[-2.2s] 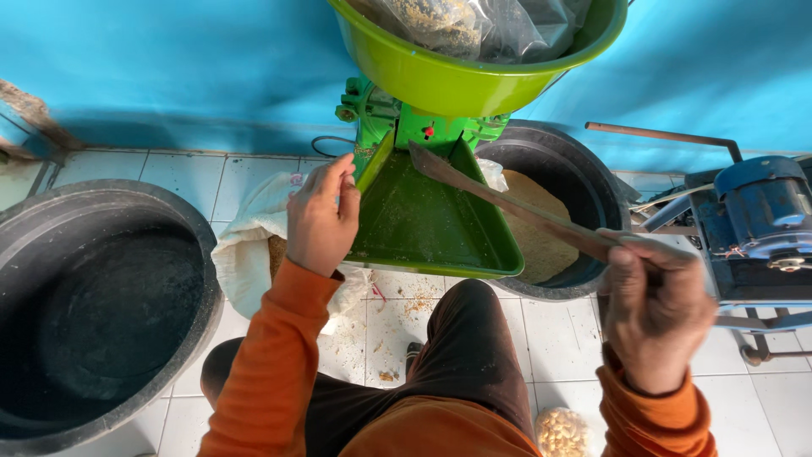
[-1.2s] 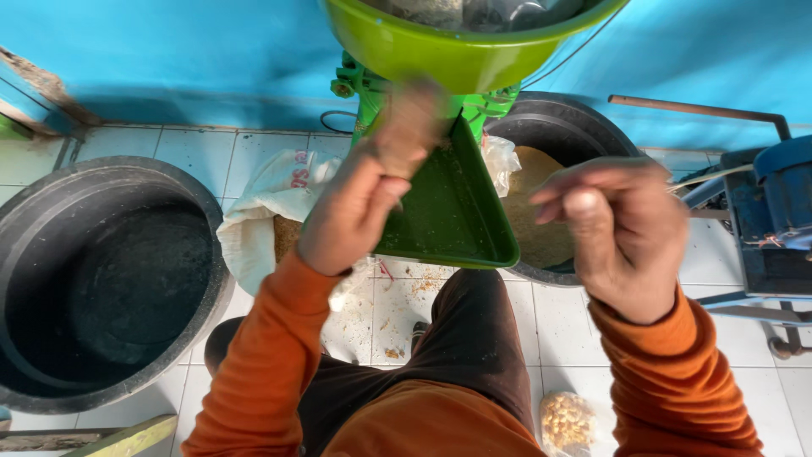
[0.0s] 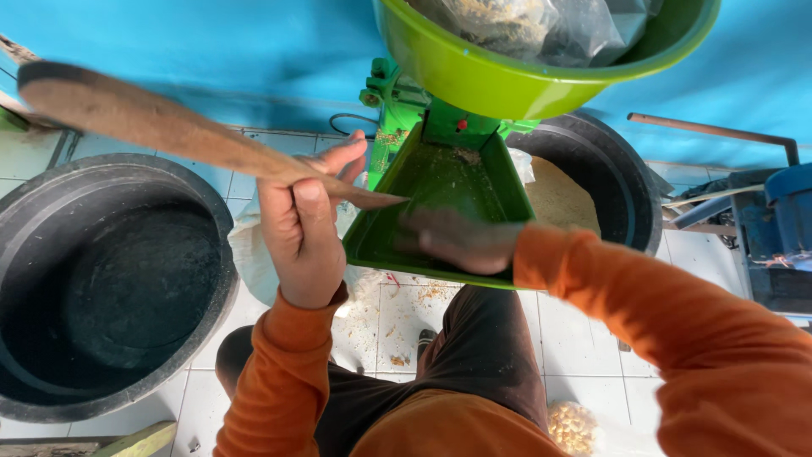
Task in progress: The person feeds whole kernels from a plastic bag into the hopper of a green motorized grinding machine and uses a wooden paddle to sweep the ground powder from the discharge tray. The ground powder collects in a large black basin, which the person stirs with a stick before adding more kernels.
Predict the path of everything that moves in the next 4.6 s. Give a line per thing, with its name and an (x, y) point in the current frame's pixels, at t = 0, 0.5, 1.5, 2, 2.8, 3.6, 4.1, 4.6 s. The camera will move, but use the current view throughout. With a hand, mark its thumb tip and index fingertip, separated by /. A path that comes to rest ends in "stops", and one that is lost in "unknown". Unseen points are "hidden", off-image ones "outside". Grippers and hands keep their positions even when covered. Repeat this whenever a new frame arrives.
wooden paddle: (216, 146) (280, 143) (286, 142) (310, 152) (216, 211) (265, 222) (298, 188) (321, 156)
left hand: (313, 188)/(324, 173) (336, 186)/(345, 171) (330, 158)/(338, 157) (361, 174)/(360, 169) (302, 214)/(305, 199) (326, 212)/(321, 185) (344, 194)/(347, 171) (365, 179)/(366, 171)
right hand: (426, 235)/(402, 226) (436, 216)/(428, 198) (429, 211)/(467, 238) (438, 222)/(487, 245) (441, 220)/(446, 206) (414, 236)/(396, 214) (422, 183)/(433, 156) (426, 228)/(446, 192)

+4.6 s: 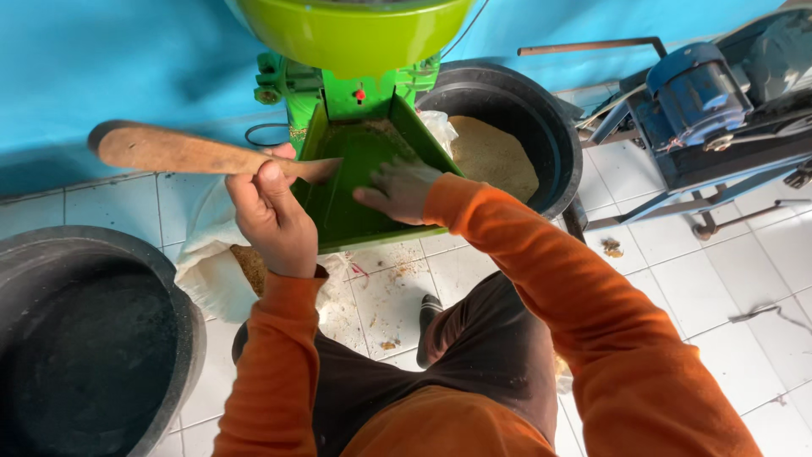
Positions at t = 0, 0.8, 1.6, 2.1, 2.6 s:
wooden paddle: (218, 157) (612, 187) (478, 181) (456, 161) (455, 156)
left hand: (271, 168)/(271, 161) (480, 239)/(470, 174) (442, 249)/(440, 212) (424, 254)/(423, 229) unknown
right hand: (356, 203)/(367, 166) (673, 207)/(656, 208) (523, 185)/(518, 186) (483, 157)/(474, 159) (468, 151)/(467, 154)

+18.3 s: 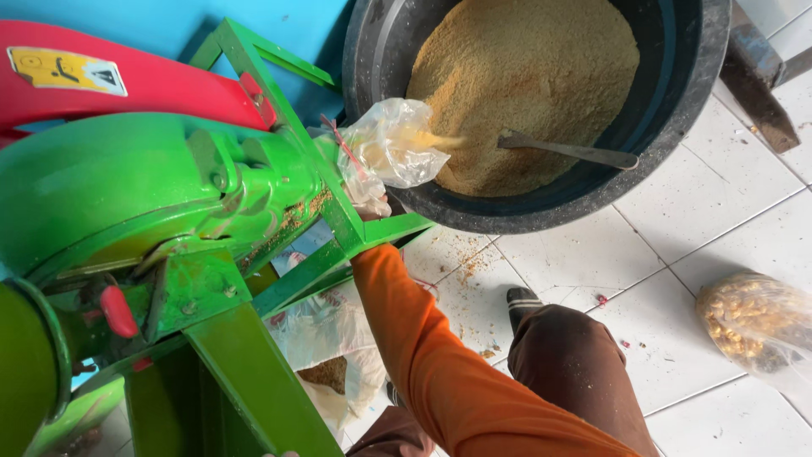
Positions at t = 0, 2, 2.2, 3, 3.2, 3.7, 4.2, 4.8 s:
handful of ground meal: hidden hidden hidden (485, 145) (499, 155) hidden hidden hidden
right hand: (352, 145)/(332, 151) (428, 149)/(429, 145) (457, 158)/(461, 157) (488, 137)/(481, 133) (511, 150)/(498, 146) outside outside outside

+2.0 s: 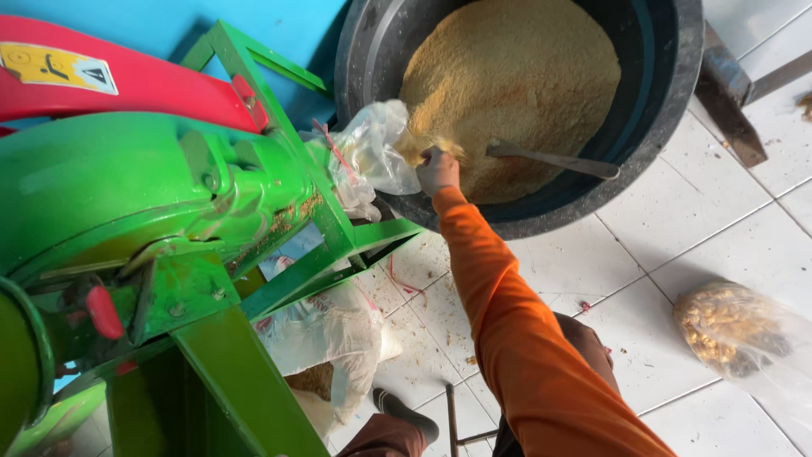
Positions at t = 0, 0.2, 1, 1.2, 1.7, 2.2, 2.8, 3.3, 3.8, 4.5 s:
handful of ground meal: hidden hidden (473, 155) (486, 166) hidden hidden hidden outside outside outside
right hand: (417, 158)/(418, 154) (445, 167)/(450, 166) (476, 147)/(469, 143) (498, 161)/(486, 157) outside outside outside outside outside outside

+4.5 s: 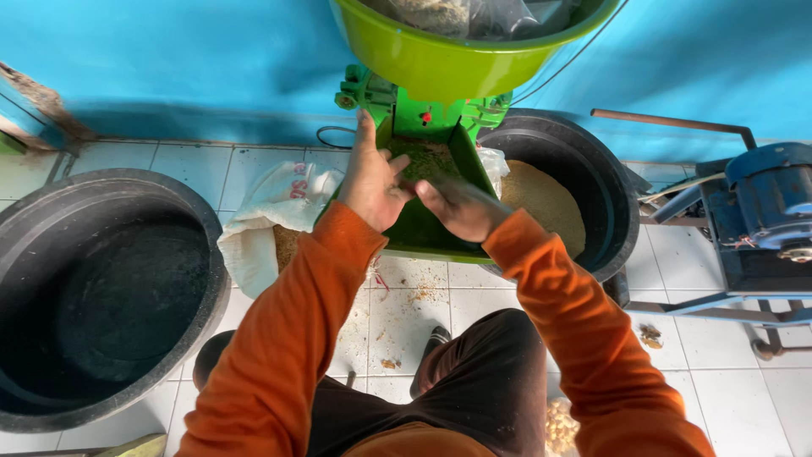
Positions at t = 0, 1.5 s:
handful of ground meal: (425, 163) (492, 156)
left hand: (356, 115)/(385, 133) (540, 293)/(556, 241)
right hand: (427, 184)/(415, 173) (566, 273)/(583, 272)

